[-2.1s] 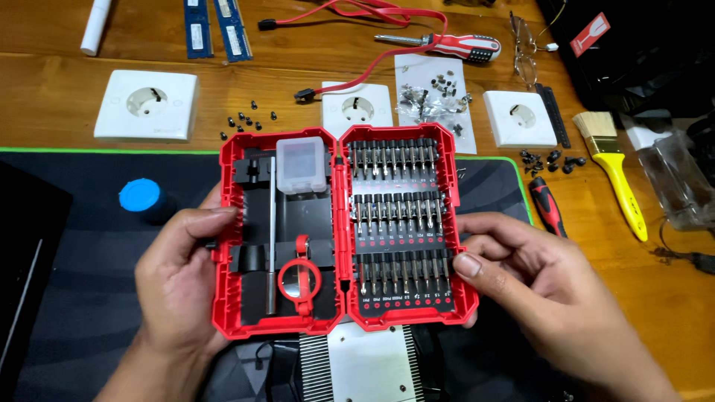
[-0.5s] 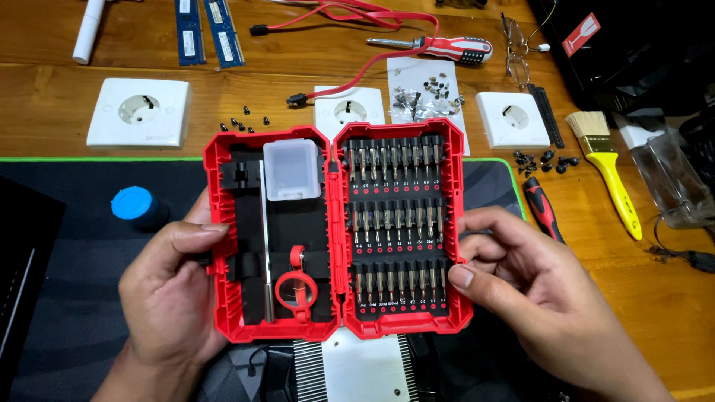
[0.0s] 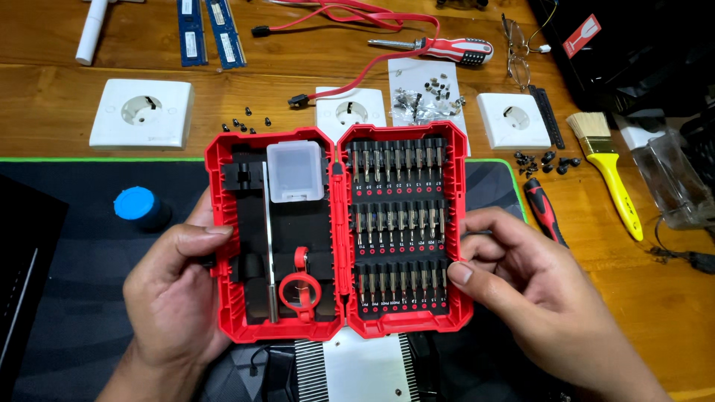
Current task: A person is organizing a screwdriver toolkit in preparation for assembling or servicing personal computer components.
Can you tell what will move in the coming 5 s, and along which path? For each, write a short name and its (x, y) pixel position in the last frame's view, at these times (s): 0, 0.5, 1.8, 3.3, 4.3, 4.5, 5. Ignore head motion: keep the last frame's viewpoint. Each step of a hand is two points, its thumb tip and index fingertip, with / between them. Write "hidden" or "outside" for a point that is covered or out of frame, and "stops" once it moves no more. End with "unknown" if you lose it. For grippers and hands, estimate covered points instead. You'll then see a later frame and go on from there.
left hand: (221, 243)/(236, 222) (216, 236)/(253, 183) (227, 243)/(234, 222) (227, 229)/(254, 188) (223, 228)/(255, 166) (221, 227)/(258, 159) (229, 238)/(247, 196)

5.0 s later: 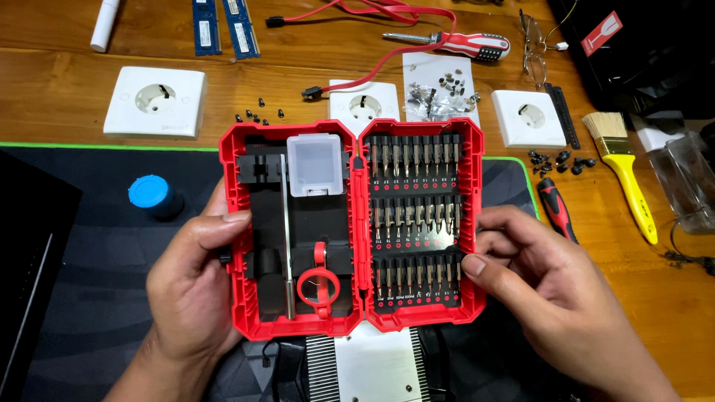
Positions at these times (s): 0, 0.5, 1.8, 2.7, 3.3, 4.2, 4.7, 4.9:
left hand: (243, 230)/(261, 188) (237, 217)/(272, 156) (241, 192)/(281, 151) (241, 195)/(279, 155) (238, 196)/(275, 153) (246, 195)/(280, 144) (247, 203)/(266, 140) (261, 210)/(255, 136)
right hand: (469, 260)/(451, 235) (469, 260)/(450, 236) (488, 247)/(460, 241) (491, 247)/(461, 238) (490, 249)/(462, 243) (482, 248)/(455, 241) (487, 240)/(488, 208) (462, 258)/(473, 257)

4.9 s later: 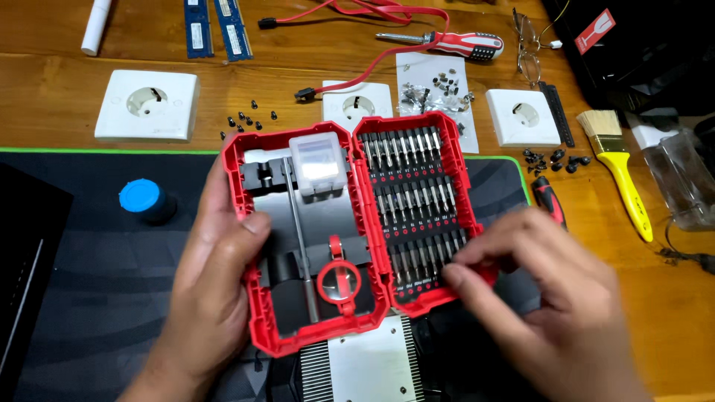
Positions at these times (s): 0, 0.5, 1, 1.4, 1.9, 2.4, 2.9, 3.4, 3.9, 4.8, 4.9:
red screwdriver bit case: (363, 231) (376, 225) (384, 224) (386, 225) (389, 222) (392, 223) (385, 218) (389, 222) (391, 225) (379, 225) (379, 231)
left hand: (254, 214)/(248, 139) (296, 258)/(242, 139) (333, 288)/(244, 147) (333, 292)/(249, 151) (353, 317)/(256, 161) (355, 317)/(261, 161) (348, 306)/(254, 160) (350, 312)/(255, 162) (350, 307)/(261, 164) (303, 261)/(255, 148) (299, 266)/(249, 150)
right hand: (458, 259)/(469, 259) (452, 263)/(459, 269) (461, 253)/(472, 270) (454, 260)/(467, 266) (461, 251)/(467, 261) (461, 256)/(467, 266) (460, 249)/(465, 257) (460, 245)/(465, 255) (457, 255)/(466, 262) (621, 182)/(608, 192) (608, 185)/(606, 202)

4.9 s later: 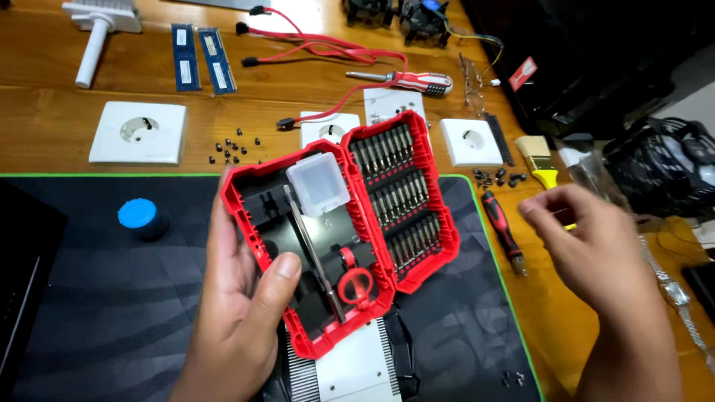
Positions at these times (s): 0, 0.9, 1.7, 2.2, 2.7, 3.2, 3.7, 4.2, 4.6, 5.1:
red screwdriver bit case: (352, 230) (357, 251) (351, 251) (353, 253) (357, 262) (356, 258) (350, 254) (337, 248) stops
red and black screwdriver handle: (503, 229) (645, 272) (446, 351) (445, 346) (445, 346) (444, 339) (552, 338) (484, 247) (463, 247) (475, 257)
small metal screwdriver bit: hidden hidden (414, 282) (414, 282) (414, 282) (413, 285) (388, 284) stops
left hand: (290, 256)/(245, 168) (239, 238)/(245, 176) (234, 243)/(202, 148) (229, 249)/(205, 150) (279, 253)/(216, 149) (296, 247)/(224, 152) (287, 244)/(214, 152) (278, 239)/(202, 151) stops
right hand: (533, 194)/(533, 208) (608, 287)/(637, 247) (451, 382)/(450, 357) (454, 388)/(451, 353) (449, 378)/(448, 349) (450, 374)/(447, 347) (528, 368)/(541, 333) (485, 257)/(498, 255) (467, 262)/(476, 254) (400, 284)/(413, 282)

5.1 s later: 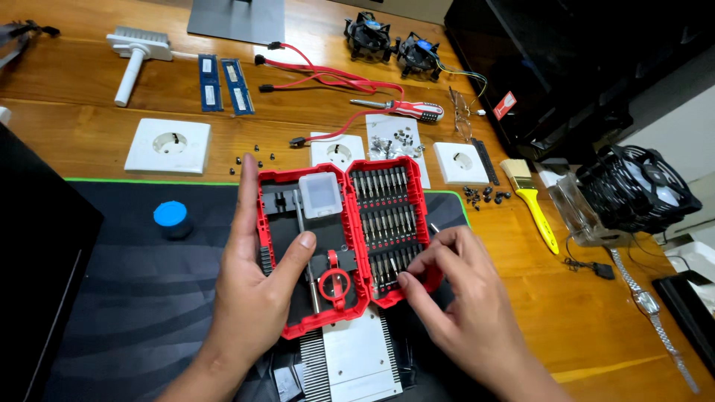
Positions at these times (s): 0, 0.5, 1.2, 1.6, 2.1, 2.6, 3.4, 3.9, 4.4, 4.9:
small metal screwdriver bit: (393, 267) (387, 255) (386, 252) (386, 251) (397, 255) hidden hidden hidden hidden hidden
left hand: (306, 233)/(248, 159) (300, 231)/(235, 159) (300, 231)/(235, 161) (303, 231)/(238, 159) (308, 237)/(237, 159) (316, 249)/(247, 166) (313, 243)/(244, 162) (314, 243)/(243, 163) (309, 241)/(238, 161) (311, 238)/(243, 158)
right hand: (405, 276)/(415, 275) (395, 269)/(403, 272) (396, 260)/(402, 265) (392, 262)/(400, 261) (399, 263)/(405, 272) (404, 278)/(412, 288) (398, 263)/(403, 274) (403, 266)/(404, 278) (404, 271)/(400, 273) (410, 284)/(403, 283)

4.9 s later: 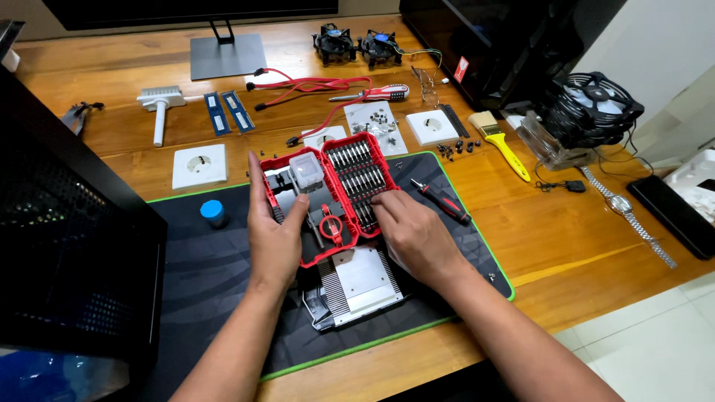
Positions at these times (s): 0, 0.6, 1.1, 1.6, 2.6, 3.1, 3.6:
red screwdriver bit case: (335, 199) (320, 190) (329, 192) (341, 199) (341, 193) (337, 194) (334, 191)
left hand: (303, 197)/(245, 151) (287, 192)/(224, 150) (291, 193)/(232, 150) (294, 195)/(255, 155) (300, 209)/(263, 147) (337, 210)/(301, 151) (363, 226)/(333, 162)
right hand: (378, 212)/(377, 215) (421, 216)/(423, 214) (416, 208)/(417, 209) (400, 171)/(372, 182) (393, 172)/(370, 170) (364, 196)/(343, 177) (356, 198)/(337, 181)

